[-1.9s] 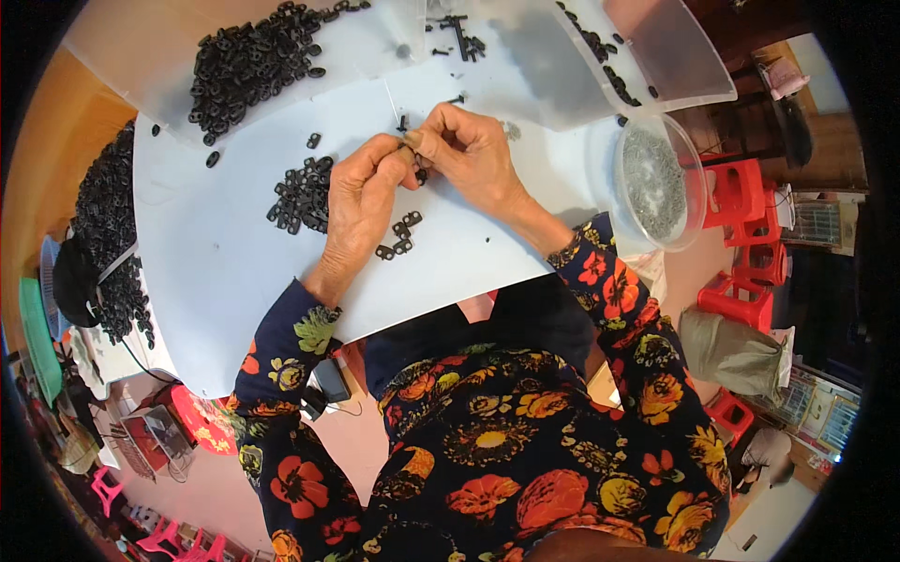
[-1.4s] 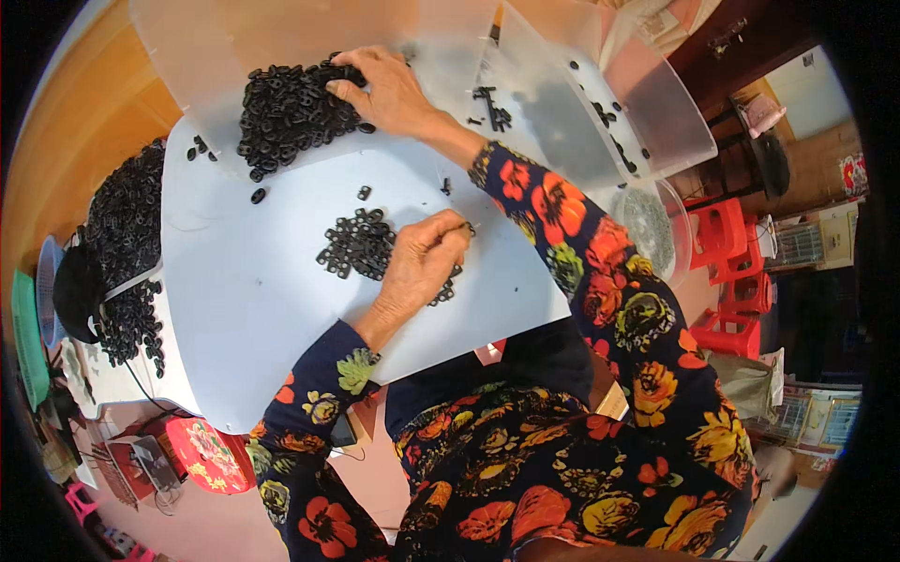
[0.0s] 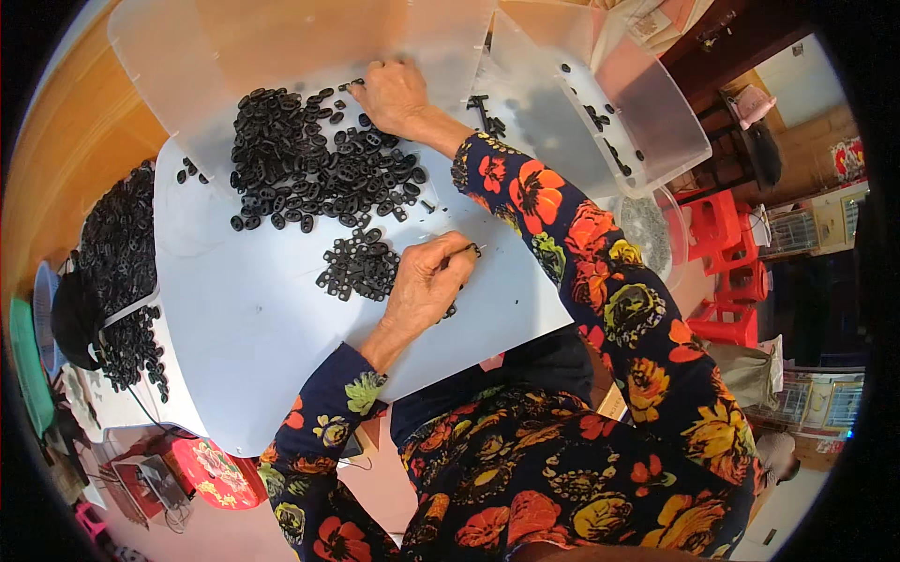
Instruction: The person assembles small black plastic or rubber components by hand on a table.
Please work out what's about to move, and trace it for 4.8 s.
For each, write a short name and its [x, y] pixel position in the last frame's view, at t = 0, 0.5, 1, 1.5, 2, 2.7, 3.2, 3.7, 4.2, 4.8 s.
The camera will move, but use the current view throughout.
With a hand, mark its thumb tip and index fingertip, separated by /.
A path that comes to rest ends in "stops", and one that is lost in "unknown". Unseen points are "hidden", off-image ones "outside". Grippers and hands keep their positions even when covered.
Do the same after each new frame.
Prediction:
heap of black oval plastic pieces: [312, 163] [310, 169] [311, 174] [332, 187] [358, 191] stops
small black two-hole plate: [475, 250] [475, 253] [479, 255] [468, 248] [442, 231] [442, 240] [454, 217] [456, 206] [452, 222] [438, 225]
left hand: [465, 258]/[466, 262] [465, 262]/[465, 265] [468, 262]/[470, 267] [459, 256]/[464, 261] [435, 234]/[447, 242] [439, 247]/[445, 252] [416, 206]/[418, 194] [421, 218]/[427, 205] [424, 215]/[435, 216] [418, 218]/[431, 222]
right hand: [354, 84]/[378, 78] [317, 100]/[327, 98] [301, 157]/[305, 147] [371, 171]/[362, 158] [459, 209]/[447, 206] [451, 238]/[446, 239] [460, 217]/[457, 218] [466, 208]/[453, 206] [462, 223]/[454, 209] [448, 237]/[440, 211]

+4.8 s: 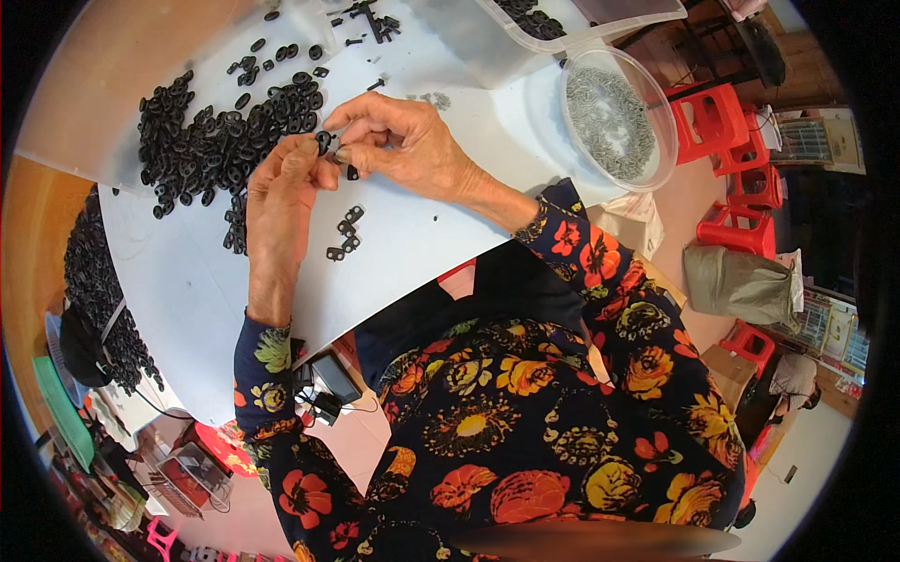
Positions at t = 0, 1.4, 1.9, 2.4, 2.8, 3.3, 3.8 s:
small black two-hole plate: [332, 145] [331, 144] [330, 145] [337, 153] [339, 156] [346, 161] [334, 150]
black oval plastic piece: [322, 142] [325, 139] [328, 143] [336, 153] [337, 156] [345, 161] [333, 150]
left hand: [305, 144]/[324, 144] [312, 139]/[331, 164] [310, 140]/[332, 163] [318, 144]/[337, 165] [321, 147]/[335, 169] [328, 154]/[341, 174] [317, 151]/[338, 170]
right hand: [347, 155]/[331, 128] [347, 148]/[329, 126] [344, 153]/[330, 130] [336, 179]/[331, 138] [338, 181]/[337, 145] [342, 183]/[349, 155] [339, 175]/[335, 143]

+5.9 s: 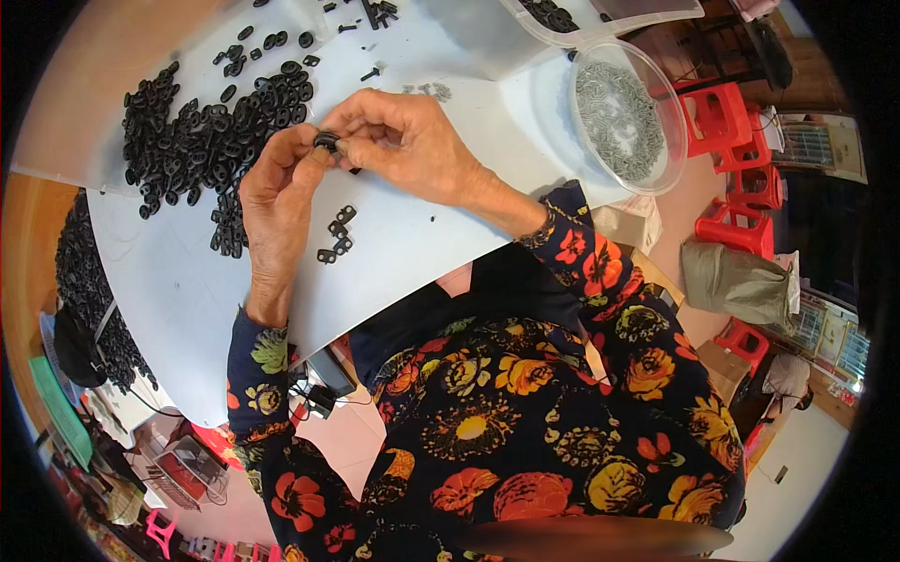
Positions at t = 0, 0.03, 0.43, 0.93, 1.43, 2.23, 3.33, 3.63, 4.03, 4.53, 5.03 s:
small black two-hole plate: [326, 143] [326, 144] [328, 145] [322, 147] [323, 147] [335, 153] [328, 153] [314, 160] hidden hidden hidden
black oval plastic piece: [325, 142] [325, 142] [327, 145] [320, 147] [322, 147] [335, 153] [327, 153] [313, 161] hidden hidden hidden
left hand: [317, 153]/[320, 134] [317, 153]/[321, 134] [326, 153]/[331, 139] [297, 143]/[324, 134] [306, 148]/[320, 132] [324, 153]/[332, 143] [311, 145]/[325, 146] [296, 140]/[316, 159] [344, 162]/[347, 177] [232, 134]/[253, 148] [218, 133]/[243, 140]
right hand: [352, 147]/[329, 131] [351, 147]/[329, 131] [347, 142]/[340, 136] [348, 147]/[331, 132] [346, 150]/[332, 136] [341, 148]/[326, 135] [343, 154]/[330, 138] [339, 164]/[320, 150] outside [315, 112]/[303, 105] [308, 129]/[303, 109]

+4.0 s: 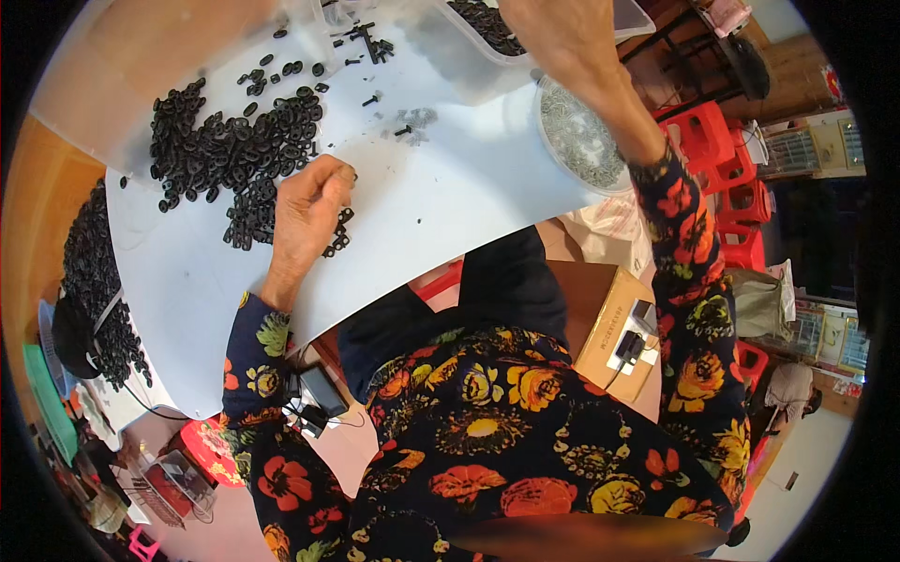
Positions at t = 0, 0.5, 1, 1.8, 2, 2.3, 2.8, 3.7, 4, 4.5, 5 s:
small black two-hole plate: hidden hidden hidden [294, 148] [319, 133] [311, 139] [308, 145] [265, 144] [291, 157] [312, 165] [312, 165]
left hand: [351, 174]/[352, 188] [256, 141]/[273, 156] [244, 139]/[264, 148] [260, 137]/[279, 149] [265, 141]/[282, 146] [304, 152]/[315, 148] [310, 154]/[318, 150] [253, 147]/[265, 142] [278, 156]/[289, 155] [301, 161]/[313, 167] [300, 162]/[312, 166]
right hand: outside [326, 132]/[317, 125] [320, 146]/[316, 129] [317, 148]/[317, 145] [319, 148]/[318, 141] [324, 135]/[318, 132] [318, 147]/[316, 141] [339, 110]/[335, 104] [386, 103]/[380, 96] [384, 131]/[389, 127] [384, 125]/[386, 123]

